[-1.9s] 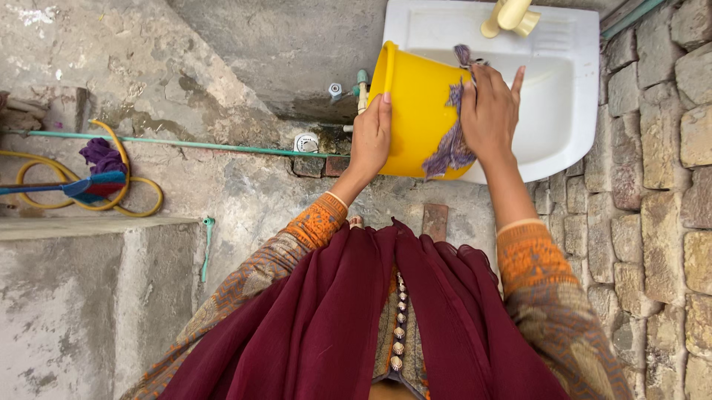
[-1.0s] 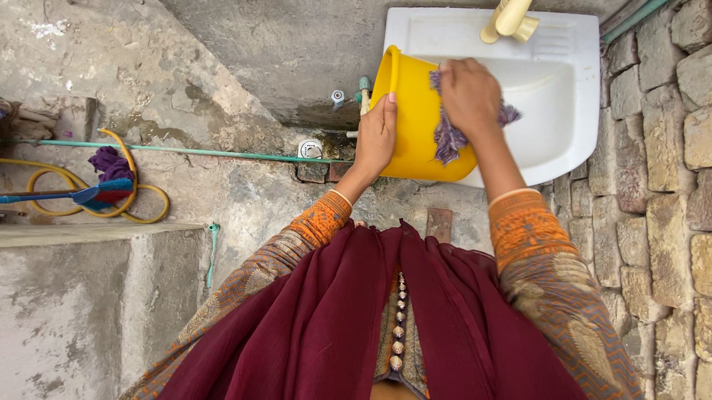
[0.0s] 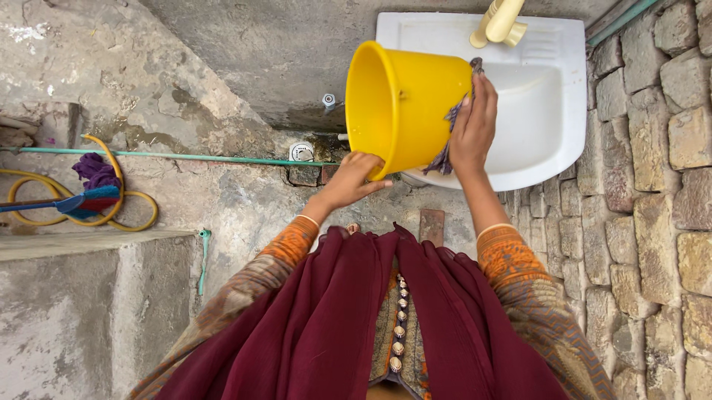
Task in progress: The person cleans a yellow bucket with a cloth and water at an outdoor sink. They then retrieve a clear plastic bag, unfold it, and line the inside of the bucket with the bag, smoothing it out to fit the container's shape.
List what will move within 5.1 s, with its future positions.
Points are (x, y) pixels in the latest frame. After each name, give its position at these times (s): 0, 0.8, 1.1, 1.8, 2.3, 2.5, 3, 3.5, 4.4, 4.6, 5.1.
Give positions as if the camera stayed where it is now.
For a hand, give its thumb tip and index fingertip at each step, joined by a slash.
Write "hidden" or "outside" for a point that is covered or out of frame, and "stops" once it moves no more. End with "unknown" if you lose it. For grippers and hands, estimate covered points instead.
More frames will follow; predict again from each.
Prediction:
yellow plastic bucket: (407, 109) (390, 117) (396, 116) (397, 115) (395, 120) (391, 110) (385, 110) (382, 115) (383, 124) (378, 123) (376, 122)
purple patterned cloth: (456, 124) (421, 120) (424, 121) (441, 123) (441, 142) (429, 146) (386, 118) (419, 130) (417, 129) (420, 132) (411, 127)
left hand: (393, 182)/(384, 162) (348, 115)/(351, 115) (348, 109)/(354, 109) (357, 108)/(360, 106) (365, 154)/(364, 141) (368, 175)/(367, 162) (329, 103)/(348, 112) (350, 126)/(352, 136) (338, 137)/(343, 143) (343, 135)/(344, 124) (333, 105)/(344, 120)
right hand: (467, 96)/(475, 71) (393, 56)/(409, 43) (359, 71)/(364, 31) (371, 72)/(373, 39) (433, 70)/(435, 64) (430, 82)/(434, 59) (350, 148)/(340, 118) (386, 55)/(391, 59) (406, 68)/(405, 82) (415, 66)/(417, 70) (395, 108)/(416, 78)

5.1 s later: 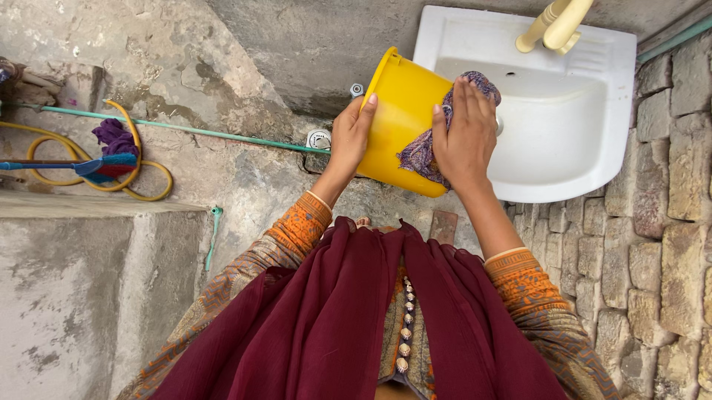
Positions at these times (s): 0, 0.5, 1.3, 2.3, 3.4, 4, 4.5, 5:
yellow plastic bucket: (412, 122) (431, 127) (415, 121) (422, 130) (398, 71) (444, 112) (447, 117) (449, 121)
purple patterned cloth: (447, 131) (422, 126) (441, 114) (473, 134) (499, 120) (439, 101) (426, 143) hidden
left hand: (370, 100)/(378, 116) (373, 103)/(380, 121) (367, 96)/(376, 112) (389, 161)/(380, 153) (424, 121)/(404, 108) (407, 145)/(386, 146) (379, 119)/(381, 82) (378, 123)/(380, 86)
right hand: (434, 111)/(459, 82) (388, 134)/(394, 88) (430, 101)/(435, 72) (477, 85)/(475, 87) (537, 88)/(527, 92) (462, 67)/(456, 74) (423, 178)/(412, 178) (441, 164)/(446, 163)

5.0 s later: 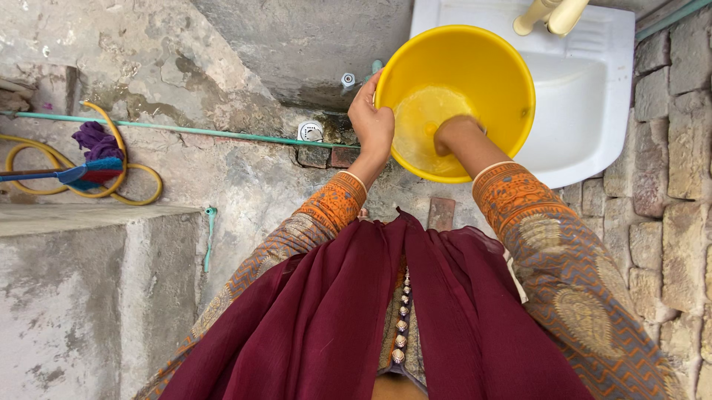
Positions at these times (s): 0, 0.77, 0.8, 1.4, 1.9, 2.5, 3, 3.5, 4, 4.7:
yellow plastic bucket: (455, 103) (472, 108) (475, 108) (492, 108) (487, 103) (482, 102) (450, 81) (451, 84) (376, 67) (361, 101)
purple patterned cloth: hidden hidden hidden (455, 115) (454, 147) (439, 162) (414, 142) (420, 138) (494, 80) (456, 65)
left hand: (381, 108)/(382, 70) (397, 105)/(406, 62) (401, 104)/(411, 60) (425, 96)/(448, 50) (419, 87)/(446, 43) (415, 81)/(442, 38) (393, 89)/(382, 61) (387, 91)/(377, 82) (316, 73)/(317, 91) (309, 99)/(309, 111)
right hand: (445, 149)/(449, 147) (411, 146)/(409, 142) (404, 140)/(401, 137) (436, 131)/(454, 114) (465, 155)/(456, 148) (451, 197)/(429, 156) (414, 150)/(405, 135) (414, 146)/(404, 124) (499, 88)/(505, 61) (458, 55)/(458, 55)

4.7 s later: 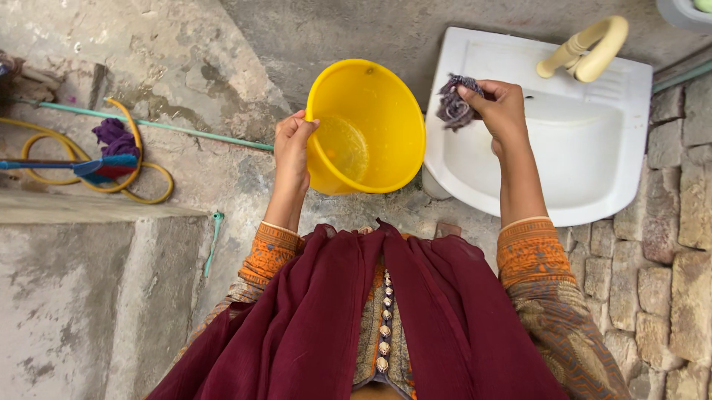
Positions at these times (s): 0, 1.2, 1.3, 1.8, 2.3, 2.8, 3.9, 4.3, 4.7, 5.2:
yellow plastic bucket: (364, 127) (430, 94) (442, 92) (444, 97) (484, 32) (421, 72) (409, 118) (395, 106) (398, 102) (381, 79)
purple patterned cloth: (458, 101) (605, 25) stops
left hand: (314, 120)/(313, 132) (363, 95)/(362, 104) (369, 92)/(370, 100) (348, 95)/(361, 107) (307, 76)/(309, 79) (295, 105)/(310, 86) (314, 112)/(327, 117) (324, 112)/(321, 117) (334, 117)/(323, 129) (322, 99)/(311, 105)
right hand: (462, 91)/(462, 92) (628, 67)/(618, 69) (598, 75)/(591, 71) (459, 185)/(455, 142) (431, 123)/(449, 112) (411, 187)/(400, 180) (348, 160)/(352, 137) (383, 218)/(378, 167) (399, 203)/(379, 171) (369, 114)/(372, 37)

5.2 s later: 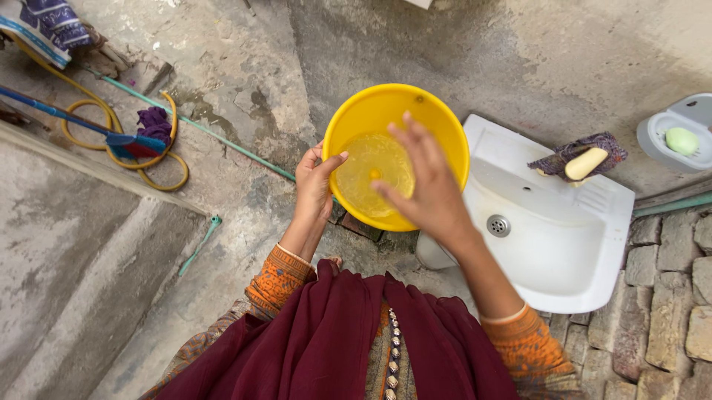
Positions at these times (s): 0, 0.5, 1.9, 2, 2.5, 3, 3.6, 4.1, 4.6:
yellow plastic bucket: (395, 157) (378, 110) (426, 169) (451, 168) (470, 168) (475, 171) (455, 225) stops
clear plastic bag: hidden hidden (537, 176) (555, 194) (499, 247) (465, 249) (442, 277) (424, 247) (401, 265)
left hand: (341, 155)/(330, 157) (334, 120)/(326, 120) (376, 165)/(367, 153) (405, 168)/(395, 154) (429, 173)/(414, 164) (437, 170)/(416, 167) (414, 251)/(424, 235) (366, 208)/(353, 187) (349, 210)/(354, 190)
right hand: (374, 185)/(394, 128) outside (520, 223)/(630, 201) (527, 239)/(646, 229) (490, 287)/(576, 260) (463, 282)/(537, 258) (463, 275)/(510, 283) (498, 299)/(498, 298) (468, 291)/(469, 271)

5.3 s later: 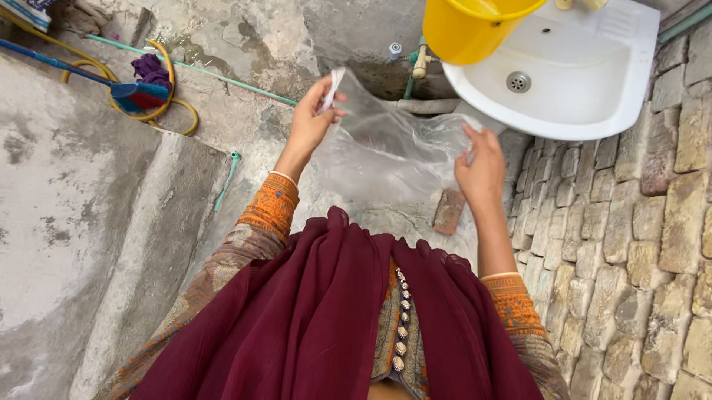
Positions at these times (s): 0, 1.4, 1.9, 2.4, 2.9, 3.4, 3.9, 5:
clear plastic bag: (392, 150) (456, 192) (485, 169) (462, 251) (482, 240) (464, 164) (400, 144) (410, 83)
left hand: (332, 111)/(337, 78) (402, 125)/(389, 68) (473, 168)/(494, 164) (410, 251)/(405, 244) (441, 220)/(442, 224) (389, 114)/(403, 98) (337, 88)/(287, 65) (342, 96)/(365, 69)
right hand: (463, 157)/(466, 130) (460, 146)/(425, 126) (453, 138)/(433, 115) (404, 213)/(400, 190) (419, 213)/(416, 193) (483, 182)/(458, 154) (408, 169)/(441, 126) (456, 130)/(468, 80)

